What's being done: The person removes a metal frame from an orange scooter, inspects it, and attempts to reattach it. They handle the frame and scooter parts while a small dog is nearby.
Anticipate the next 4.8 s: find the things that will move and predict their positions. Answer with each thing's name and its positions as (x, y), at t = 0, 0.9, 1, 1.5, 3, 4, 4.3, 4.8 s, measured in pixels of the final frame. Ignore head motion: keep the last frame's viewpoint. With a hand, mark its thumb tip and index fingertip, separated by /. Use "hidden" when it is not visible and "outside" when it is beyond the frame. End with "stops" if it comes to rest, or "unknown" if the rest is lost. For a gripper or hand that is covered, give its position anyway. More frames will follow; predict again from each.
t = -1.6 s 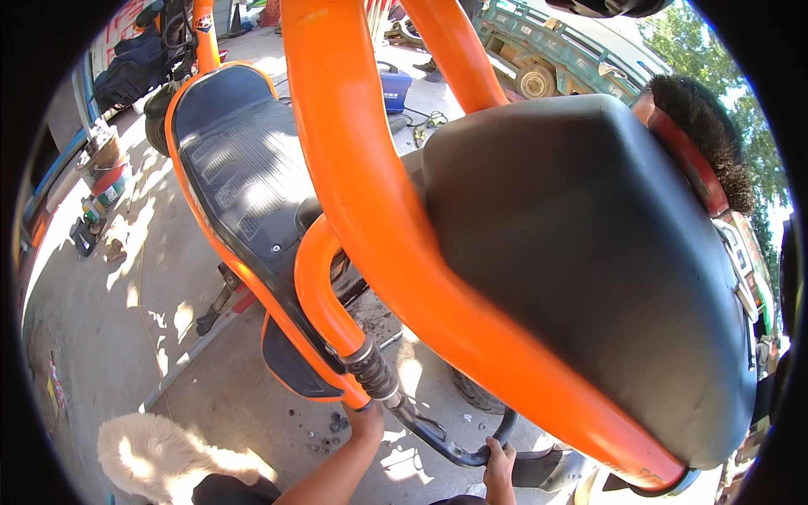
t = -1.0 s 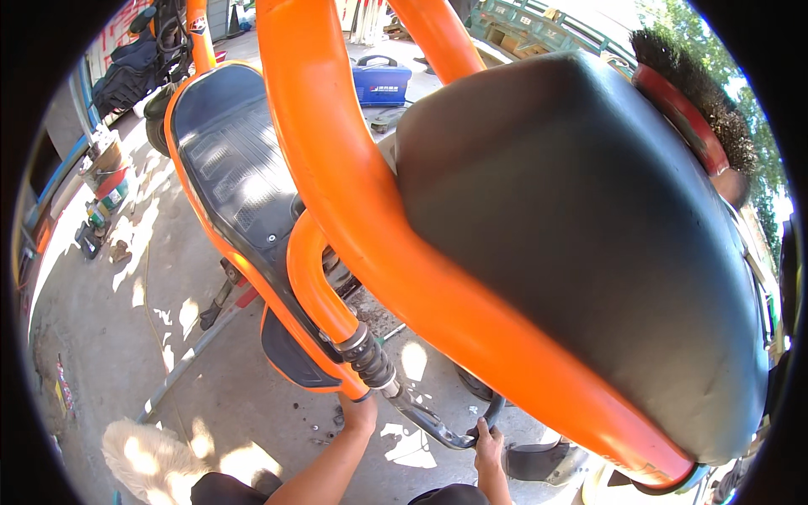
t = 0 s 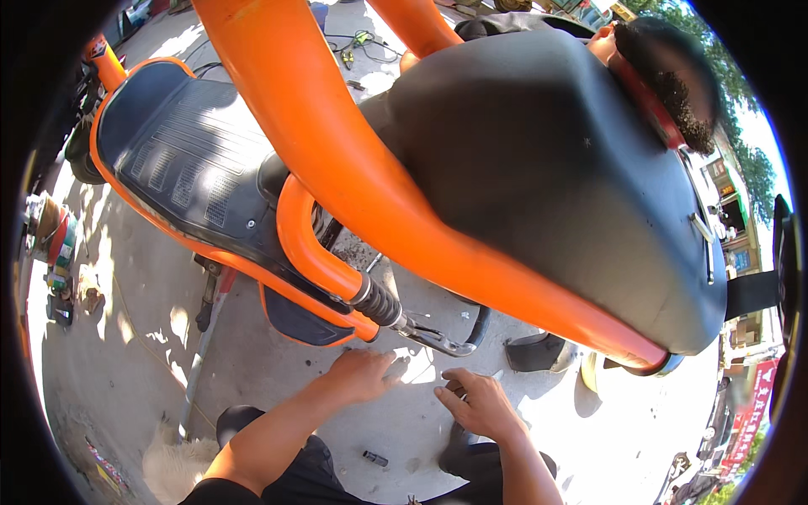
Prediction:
right hand: (439, 393)/(447, 380) (428, 408)/(434, 397) (421, 413)/(428, 401) (425, 422)/(432, 409) (431, 420)/(437, 405) (422, 419)/(428, 403) stops

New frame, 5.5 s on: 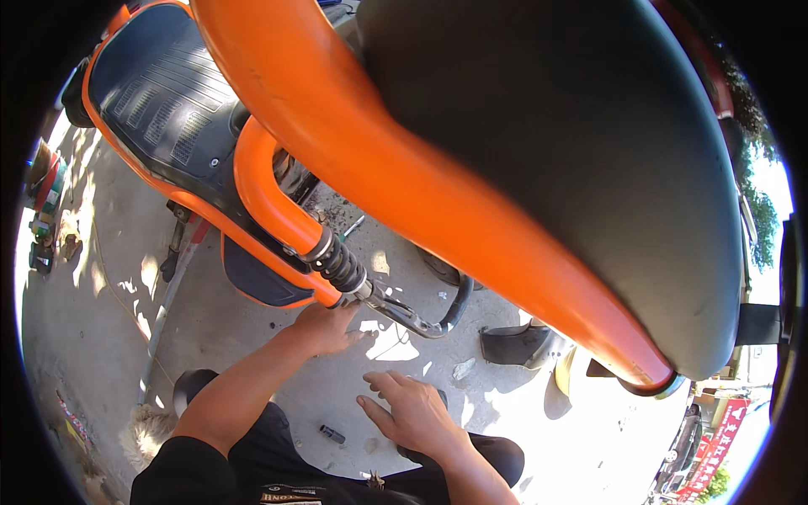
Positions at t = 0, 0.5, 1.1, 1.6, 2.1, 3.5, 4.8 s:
black U-shaped metal swingarm frame: (399, 312) (399, 312) (379, 301) (389, 315) (381, 303) (372, 302) (360, 305)
left hand: (360, 337)/(356, 301) (358, 373)/(346, 338) (365, 293)/(363, 286) (330, 251)/(328, 234) (345, 240)/(325, 247) (339, 240)/(324, 242) (335, 280)/(331, 275)
right hand: (364, 403)/(371, 380) (369, 417)/(367, 398) (461, 306)/(452, 315) (433, 309)/(426, 307) (443, 304)/(439, 309) (434, 313)/(430, 309) (419, 318)/(415, 312)

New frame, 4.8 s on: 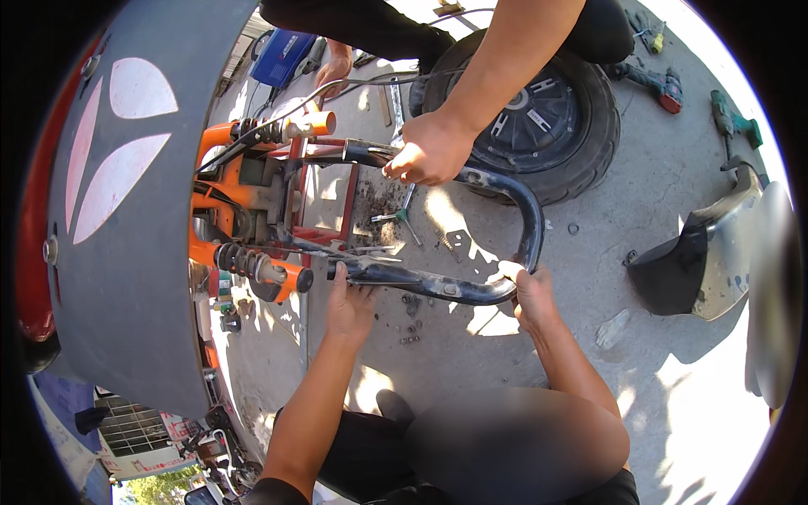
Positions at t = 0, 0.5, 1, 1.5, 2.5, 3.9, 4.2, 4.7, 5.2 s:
black U-shaped metal swingarm frame: (404, 276) (443, 289) (480, 312) (482, 316) (497, 246) hidden hidden hidden hidden
left hand: (335, 264)/(360, 257) (370, 266)/(393, 269) (424, 285)/(433, 290) (425, 316)/(416, 307) (465, 285)/(469, 280) unknown
right hand: (506, 270)/(502, 263) (561, 265)/(563, 266) (585, 301)/(588, 297) (581, 303)/(584, 304) (598, 278)/(601, 273) unknown

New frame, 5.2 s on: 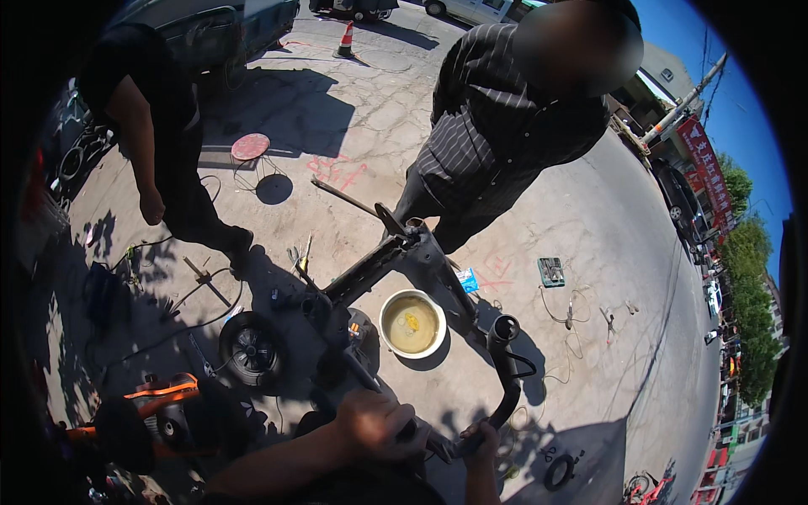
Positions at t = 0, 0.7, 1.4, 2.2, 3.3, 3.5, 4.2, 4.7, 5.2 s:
black U-shaped metal swingarm frame: (414, 341) (390, 292) (320, 253) (210, 203) (197, 184) (189, 204) (179, 255) stops
left hand: (419, 426)/(405, 418) (394, 305)/(378, 316) (315, 264)/(305, 284) (208, 210)/(208, 234) (190, 186)/(192, 199) (185, 215)/(187, 226) (175, 272)/(176, 275) (177, 244)/(180, 250) (173, 257)/(177, 251)
right hand: (484, 425)/(481, 421) (485, 316)/(483, 321) (423, 245)/(422, 249) (285, 147)/(289, 151) (243, 146)/(249, 147) (221, 169)/(224, 167) (206, 227)/(211, 228) (210, 204)/(211, 206) (182, 202)/(177, 205)

